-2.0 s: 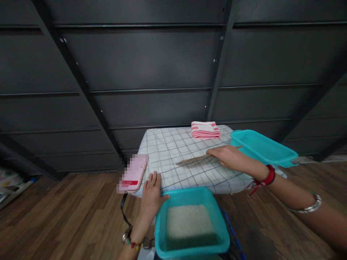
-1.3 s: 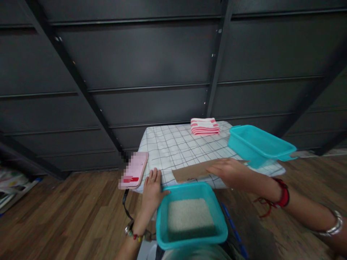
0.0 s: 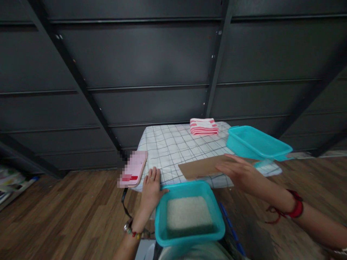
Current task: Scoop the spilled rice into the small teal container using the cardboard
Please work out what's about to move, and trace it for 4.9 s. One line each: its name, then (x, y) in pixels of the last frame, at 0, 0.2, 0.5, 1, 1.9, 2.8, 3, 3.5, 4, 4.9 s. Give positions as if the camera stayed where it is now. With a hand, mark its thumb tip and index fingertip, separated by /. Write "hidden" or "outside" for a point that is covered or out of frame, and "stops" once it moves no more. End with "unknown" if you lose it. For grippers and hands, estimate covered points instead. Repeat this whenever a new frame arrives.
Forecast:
brown cardboard sheet: (210, 167) (212, 170) (213, 176) (216, 176) (174, 140) (181, 143) (185, 149) (199, 167) (206, 171) (210, 140)
right hand: (229, 171)/(214, 173) (226, 173)/(214, 177) (233, 177)/(219, 181) (234, 177)/(222, 181) (181, 138)/(175, 140) (193, 140)/(185, 143) (197, 146)/(188, 149) (219, 158)/(205, 163) (223, 167)/(212, 174) (220, 141)/(211, 139)

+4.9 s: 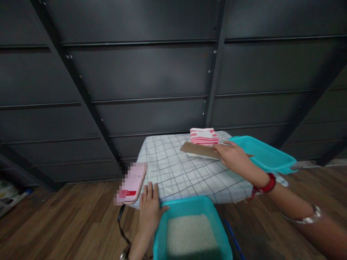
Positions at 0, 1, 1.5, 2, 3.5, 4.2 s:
brown cardboard sheet: (210, 152) (191, 140) (194, 137) (191, 141) (200, 154) (204, 167)
left hand: (159, 205)/(155, 184) (158, 204)/(155, 185) (158, 204)/(155, 185) (156, 204)/(156, 185) (160, 210)/(167, 181) (162, 210)/(170, 182)
right hand: (220, 153)/(212, 151) (189, 138)/(189, 138) (185, 134)/(187, 130) (180, 137)/(181, 132) (203, 154)/(199, 154) (210, 171)/(203, 172)

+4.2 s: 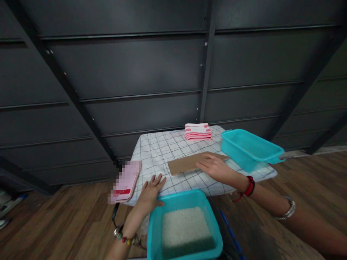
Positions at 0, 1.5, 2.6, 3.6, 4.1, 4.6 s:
brown cardboard sheet: (196, 162) (210, 194) (193, 155) (192, 167) stops
teal container of white rice: (184, 225) (184, 225) (184, 225) (187, 229) (186, 176) (180, 154)
left hand: (157, 205)/(165, 178) (158, 204)/(165, 179) (157, 203)/(165, 180) (146, 211)/(158, 194) (154, 156)/(159, 155) (160, 140)/(162, 142)
right hand: (203, 165)/(196, 166) (224, 190)/(214, 195) (197, 167)/(191, 165) (205, 197)/(194, 199) (201, 147)/(195, 151) (193, 137)/(190, 140)

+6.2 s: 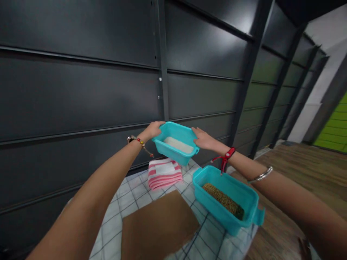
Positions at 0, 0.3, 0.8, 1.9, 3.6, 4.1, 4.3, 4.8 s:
brown cardboard sheet: (158, 227) (158, 227) (158, 227) (158, 227) (158, 227) (164, 224) (165, 231) (173, 215)
teal container of white rice: (175, 143) (185, 148) (190, 158) (187, 163) stops
left hand: (158, 132)/(167, 125) (171, 136)/(178, 131) (179, 146)/(185, 142) (177, 152)/(183, 148) (147, 190)/(149, 183) unknown
right hand: (195, 140)/(190, 130) (199, 146)/(194, 138) (199, 157)/(194, 152) (196, 166)/(187, 161) (150, 186)/(150, 179) (166, 208)/(161, 198) (163, 204)/(161, 198) (180, 192)/(171, 186)

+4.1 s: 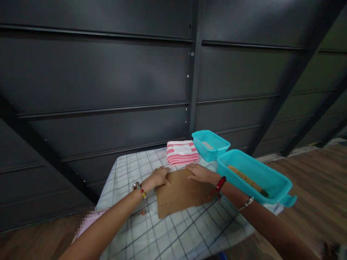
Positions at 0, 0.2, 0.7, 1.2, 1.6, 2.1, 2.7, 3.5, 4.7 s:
brown cardboard sheet: (183, 191) (184, 196) (193, 184) (213, 198) (213, 201) (206, 196) stops
white tissue: (183, 149) (183, 149) (183, 149) (183, 149) (183, 149) (183, 149) (180, 150) (146, 170) (152, 173)
right hand: (188, 178)/(184, 170) (186, 174)/(184, 170) (204, 167)/(195, 161) (204, 192)/(202, 178) (204, 193)/(203, 182) (194, 166)/(194, 159) (179, 155)/(180, 152) (151, 173)/(142, 175) (157, 173)/(147, 177)

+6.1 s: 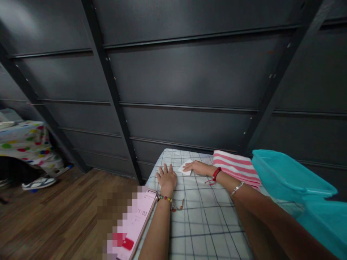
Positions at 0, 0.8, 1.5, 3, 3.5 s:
white tissue: (186, 168) (181, 166) (184, 171) (196, 185) (222, 220)
right hand: (193, 169)/(181, 172) (188, 167)/(177, 170) (192, 172)/(179, 173) (208, 190)/(191, 187) (230, 228)/(214, 228)

